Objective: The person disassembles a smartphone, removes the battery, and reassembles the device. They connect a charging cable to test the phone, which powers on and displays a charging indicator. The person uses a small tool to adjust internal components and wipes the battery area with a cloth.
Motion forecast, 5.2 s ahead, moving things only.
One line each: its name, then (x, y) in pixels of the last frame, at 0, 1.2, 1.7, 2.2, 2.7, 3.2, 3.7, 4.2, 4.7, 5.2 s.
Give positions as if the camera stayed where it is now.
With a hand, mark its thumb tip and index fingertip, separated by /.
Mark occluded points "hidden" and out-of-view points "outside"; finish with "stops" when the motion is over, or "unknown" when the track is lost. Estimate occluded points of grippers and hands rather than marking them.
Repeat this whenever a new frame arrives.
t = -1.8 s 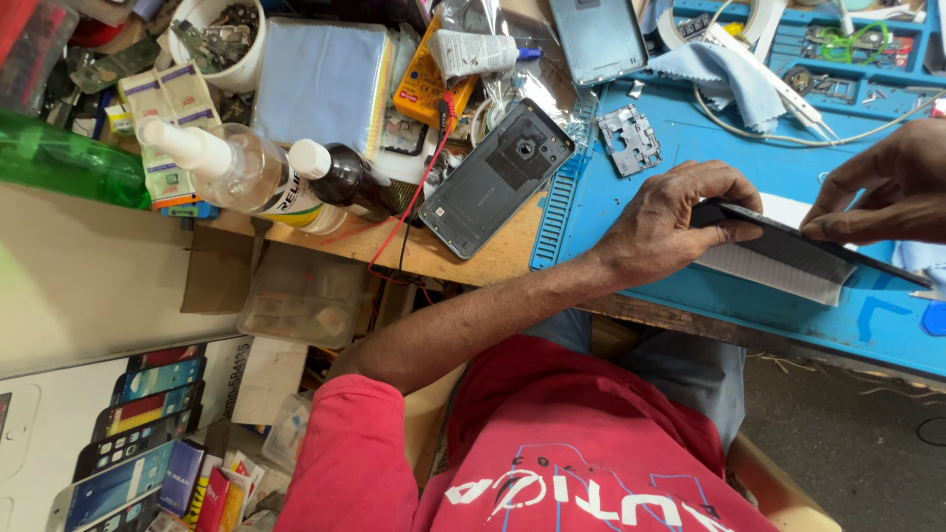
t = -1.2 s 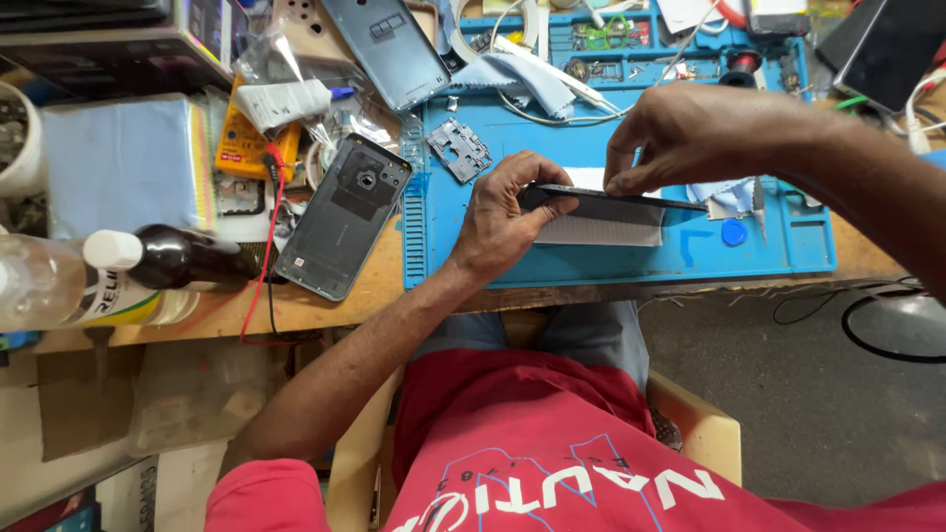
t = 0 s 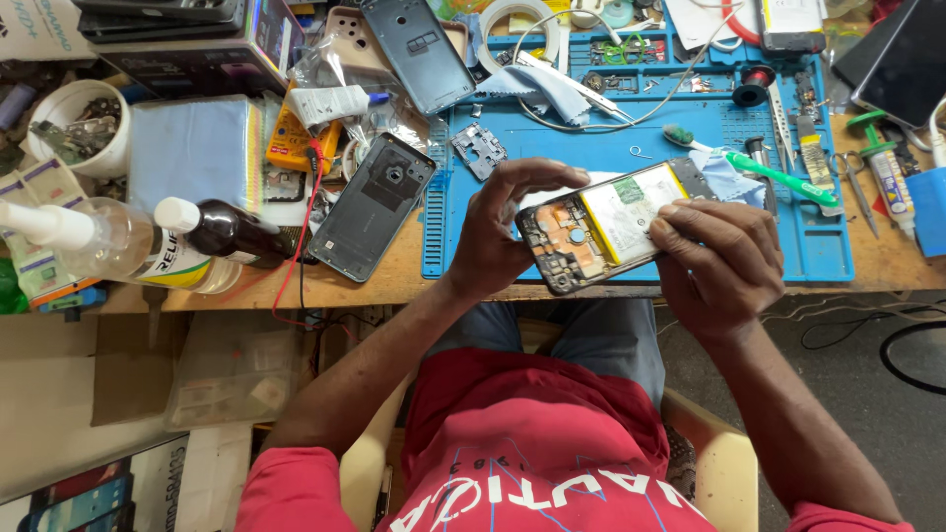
black smartphone with exposed battery: (613, 225) (578, 176) (515, 135) (569, 121) (578, 149) (578, 151) stops
left hand: (584, 243)/(560, 175) (573, 135)/(577, 113) (486, 80)/(473, 64) (569, 74)/(565, 39) (580, 107)/(578, 79) (581, 110)/(577, 88) (578, 112)/(573, 95) (580, 116)/(573, 98) (580, 112)/(575, 99) (575, 111)/(583, 97)
right hand: (655, 225)/(655, 229) (642, 185)/(630, 183) (583, 266)/(587, 260) (666, 133)/(670, 121) (613, 156)/(606, 149) (609, 155)/(605, 152) stops

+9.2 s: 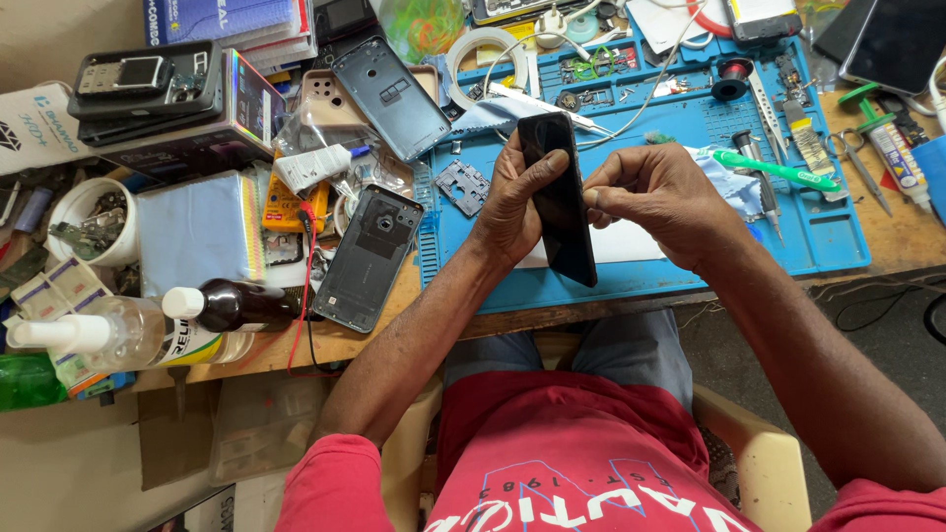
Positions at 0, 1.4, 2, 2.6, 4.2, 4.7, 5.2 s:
black smartphone with exposed battery: (559, 198) (610, 193) (619, 234) (598, 250) (475, 172) (493, 184) (502, 212)
left hand: (561, 158)/(554, 138) (603, 217)/(581, 102) (588, 275)/(582, 268) (569, 289)/(564, 279) (454, 138)/(460, 129) (485, 164)/(492, 143) (499, 187)/(500, 176)
right hand: (593, 198)/(591, 200) (650, 185)/(655, 180) (644, 213)/(654, 219) (621, 224)/(635, 229) unknown

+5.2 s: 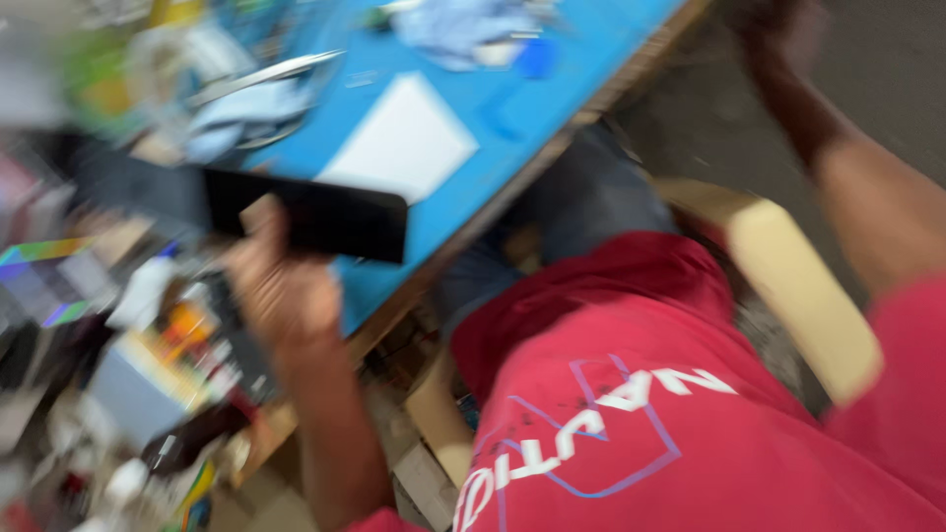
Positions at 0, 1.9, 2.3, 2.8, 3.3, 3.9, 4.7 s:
black smartphone with exposed battery: (303, 216) (392, 125) (392, 125) (394, 131) (404, 138) (320, 219) (363, 198)
off-white single-plug charging cable: hidden (573, 214) (615, 163) (545, 204) (505, 198) (357, 192) (257, 206)
left hand: (260, 209)/(260, 191) (665, 267)/(670, 250) (696, 283)/(697, 273) (362, 260)/(346, 204) (395, 206)/(381, 170) (277, 237)/(312, 250) (329, 233)/(357, 237)

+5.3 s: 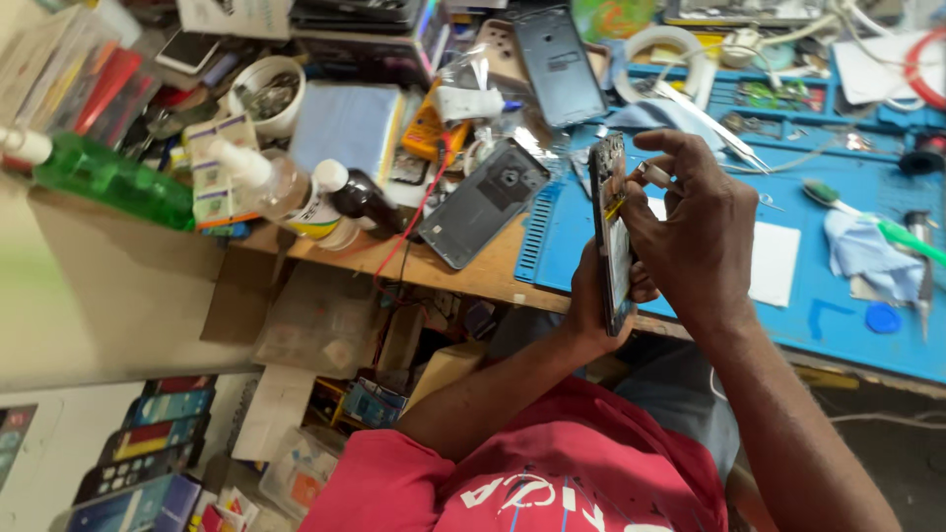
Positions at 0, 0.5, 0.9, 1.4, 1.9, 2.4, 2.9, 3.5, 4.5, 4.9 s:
black smartphone with exposed battery: (610, 233) (524, 232) (518, 206) (569, 203) (580, 237) (580, 239) (579, 242) outside (703, 294) (626, 274)
off-white single-plug charging cable: (641, 177) (665, 317) (678, 300) (658, 260) (742, 349) (835, 449) (788, 416) (886, 397) stops
white multi-plug charging cable: hidden hidden hidden hidden hidden outside outside outside (826, 521) outside
left hand: (604, 227)/(629, 255) (531, 227)/(541, 242) (493, 225)/(503, 210) (572, 216)/(593, 197) (610, 278)/(623, 233) (536, 234)/(553, 220) (669, 309)/(691, 240) outside/(876, 531) (727, 327)/(749, 293) (649, 310)/(649, 250)
right hand: (630, 186)/(644, 142) (561, 101)/(573, 52) (649, 79)/(644, 52) (649, 270)/(649, 246) (695, 271)/(727, 254) (842, 451)/(846, 431) (868, 402)/(867, 419) outside outside outside

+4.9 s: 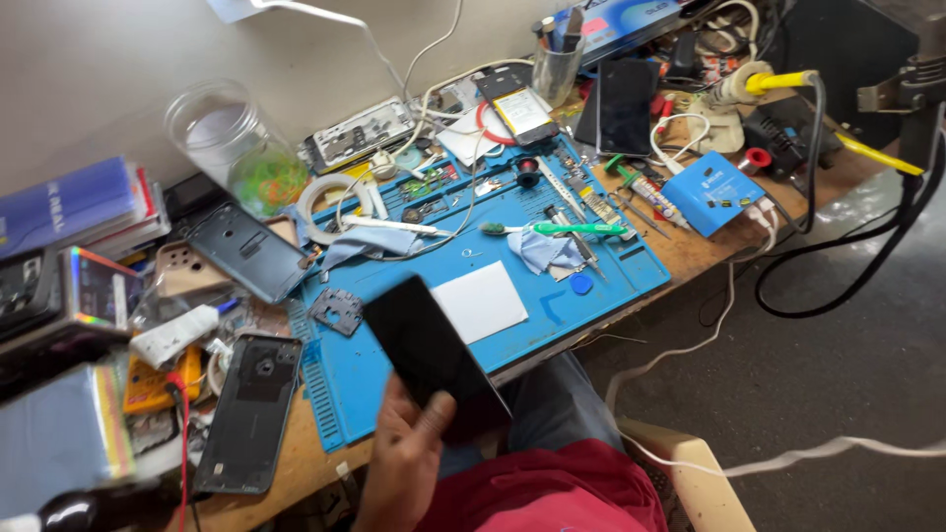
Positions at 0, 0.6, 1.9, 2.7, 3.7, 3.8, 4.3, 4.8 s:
black smartphone with exposed battery: (436, 359) (377, 316) (403, 314) (386, 320) (379, 378) (387, 376) (425, 371) (469, 345)
white multi-plug charging cable: (724, 471) (526, 338) (451, 370) (453, 371) (468, 503) (465, 499) (500, 494) (507, 476)
left hand: (450, 396)/(423, 343) (397, 340)/(367, 303) (401, 329)/(404, 316) (409, 341)/(379, 316) (396, 361)/(417, 381) (397, 357)/(421, 375) (434, 356)/(470, 331) (443, 365)/(440, 330)
right hand: (881, 316)/(910, 295) (521, 320)/(515, 303) (475, 365)/(472, 341) (467, 367)/(471, 343) (521, 398)/(520, 374) (520, 396)/(519, 376) (486, 413)/(475, 384) (504, 380)/(496, 355)

